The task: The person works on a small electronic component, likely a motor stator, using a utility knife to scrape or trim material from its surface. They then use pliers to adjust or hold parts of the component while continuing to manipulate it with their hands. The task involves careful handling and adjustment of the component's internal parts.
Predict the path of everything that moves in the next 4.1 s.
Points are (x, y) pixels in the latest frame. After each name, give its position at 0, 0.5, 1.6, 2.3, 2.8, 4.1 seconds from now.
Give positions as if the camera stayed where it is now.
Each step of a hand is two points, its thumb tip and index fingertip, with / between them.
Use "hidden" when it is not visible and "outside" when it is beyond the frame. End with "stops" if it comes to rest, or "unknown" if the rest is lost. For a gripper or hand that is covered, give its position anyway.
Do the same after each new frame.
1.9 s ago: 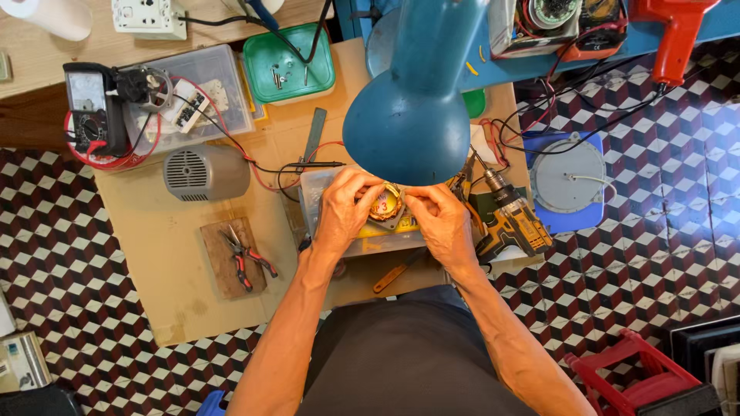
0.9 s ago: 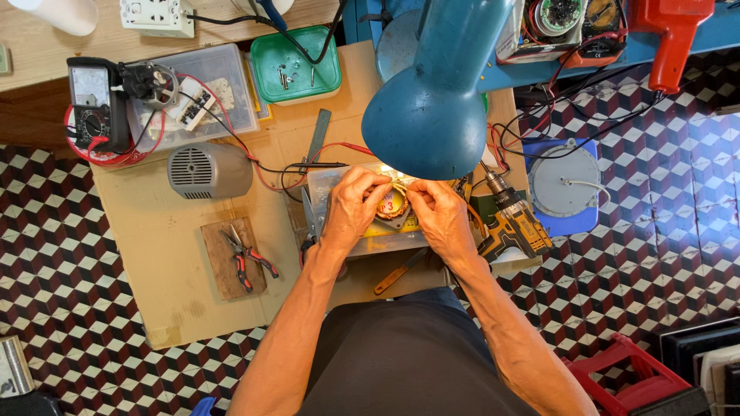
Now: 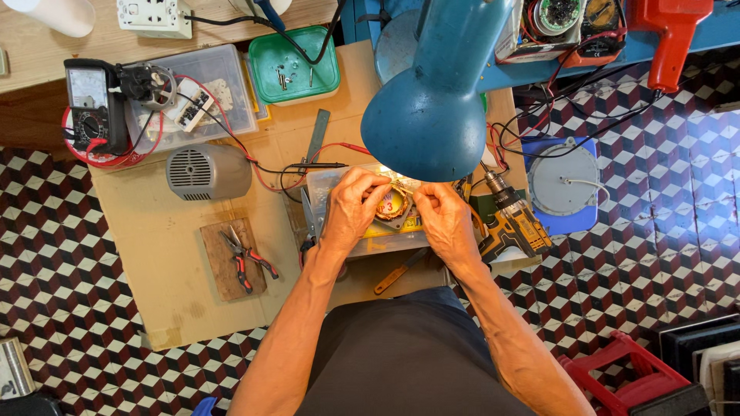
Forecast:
motor stator with copper windings: (391, 206) (396, 208) (393, 204) (394, 198) (388, 190) (395, 201)
small yellow insulation sleeve: (409, 191) (479, 99) hidden hidden hidden hidden
right hand: (417, 194)/(416, 194) (490, 105)/(483, 109) (403, 194)/(411, 189) (463, 160)/(461, 155) (483, 94)/(473, 93) (420, 186)/(420, 166)

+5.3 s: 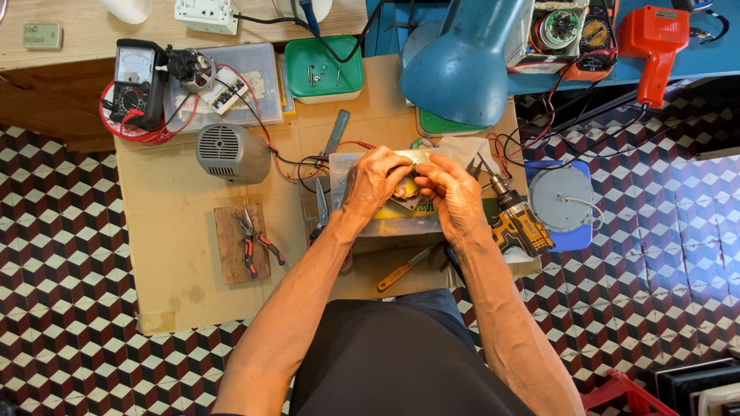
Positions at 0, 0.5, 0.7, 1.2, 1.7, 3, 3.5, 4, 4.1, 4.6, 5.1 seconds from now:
small yellow insulation sleeve: hidden hidden hidden hidden hidden (438, 200) (440, 195) (462, 131) (474, 99) hidden hidden
left hand: (408, 169)/(407, 162) (406, 167)/(405, 157) (406, 167)/(406, 158) (405, 167)/(404, 158) (406, 168)/(404, 159) (433, 206)/(435, 199) (428, 200)/(439, 198) (423, 204)/(413, 186) (418, 204)/(407, 187) (357, 204)/(360, 194) (356, 187)/(359, 185)
right hand: (434, 171)/(430, 157) (420, 170)/(422, 163) (418, 169)/(420, 166) (424, 166)/(419, 167) (432, 166)/(430, 166) (446, 207)/(442, 190) (454, 196)/(443, 187) (468, 139)/(464, 135) (478, 106)/(476, 103) (492, 148)/(482, 148) (484, 166)/(460, 179)

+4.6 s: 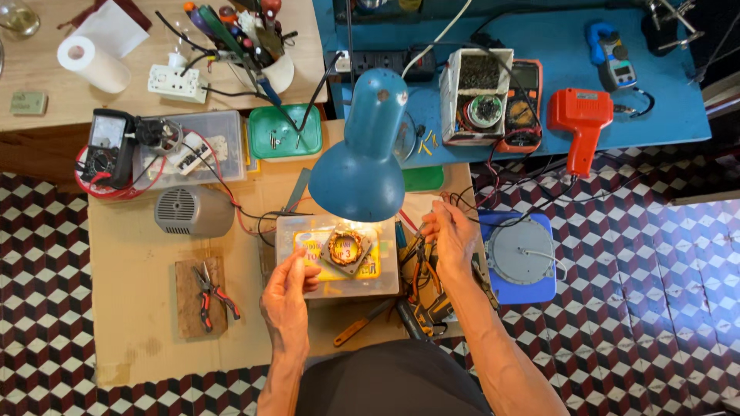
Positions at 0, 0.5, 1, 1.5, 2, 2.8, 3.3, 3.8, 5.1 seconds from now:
left hand: (298, 264)/(305, 252) (299, 246)/(306, 243) (365, 267)/(328, 218) (363, 261)/(323, 215) (374, 257)/(331, 214) (370, 263)/(341, 229) (366, 267)/(342, 228) (366, 259)/(337, 226) (346, 241)/(342, 233)
right hand: (440, 207)/(432, 206) (425, 227)/(407, 237) (382, 248)/(380, 232) (375, 242)/(373, 226) (381, 248)/(379, 229) (380, 259)/(381, 243) (376, 260)/(379, 238) (363, 251)/(369, 227) (362, 252)/(369, 228)

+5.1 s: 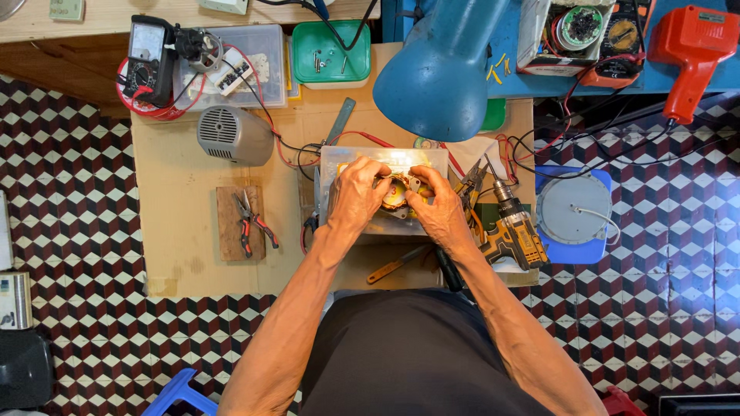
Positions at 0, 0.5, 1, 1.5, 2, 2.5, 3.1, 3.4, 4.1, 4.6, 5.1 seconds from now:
left hand: (388, 181)/(385, 171) (389, 187)/(384, 182) (389, 193)/(388, 183) (376, 190)/(377, 176) (381, 174)/(381, 173) (387, 178)/(383, 178) (380, 173)/(366, 178) (384, 170)/(365, 177) (382, 184)/(379, 177) (384, 185)/(381, 177) (389, 186)/(388, 176)

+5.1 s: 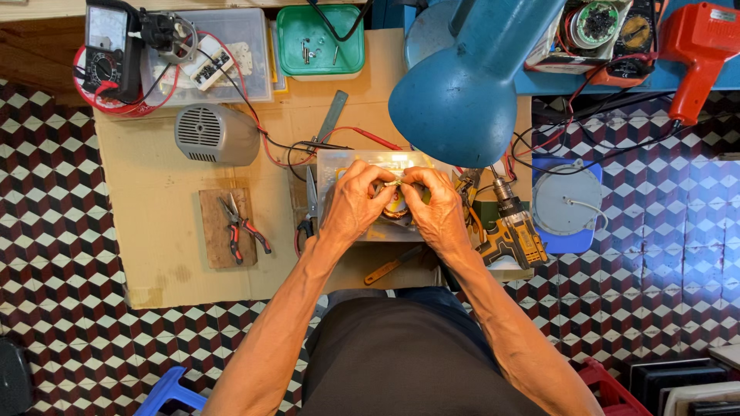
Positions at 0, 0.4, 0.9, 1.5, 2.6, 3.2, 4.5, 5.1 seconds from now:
right hand: (405, 186)/(408, 177) (402, 189)/(407, 183) (401, 189)/(404, 179) (400, 191)/(405, 183) (400, 192)/(402, 185) (399, 195)/(400, 185) (392, 218)/(419, 170) (391, 217)/(422, 162)

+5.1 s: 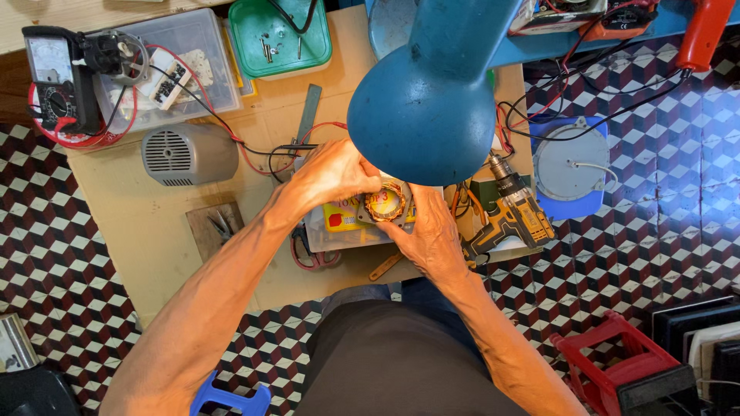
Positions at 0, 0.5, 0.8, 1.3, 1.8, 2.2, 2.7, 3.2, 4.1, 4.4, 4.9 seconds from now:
right hand: (379, 226)/(405, 166) (379, 227)/(400, 169) (381, 225)/(400, 171) (382, 227)/(402, 172) (383, 225)/(402, 172) (382, 224)/(403, 171) (399, 192)/(401, 174) (399, 183)/(400, 172) (384, 181)/(387, 171) stops

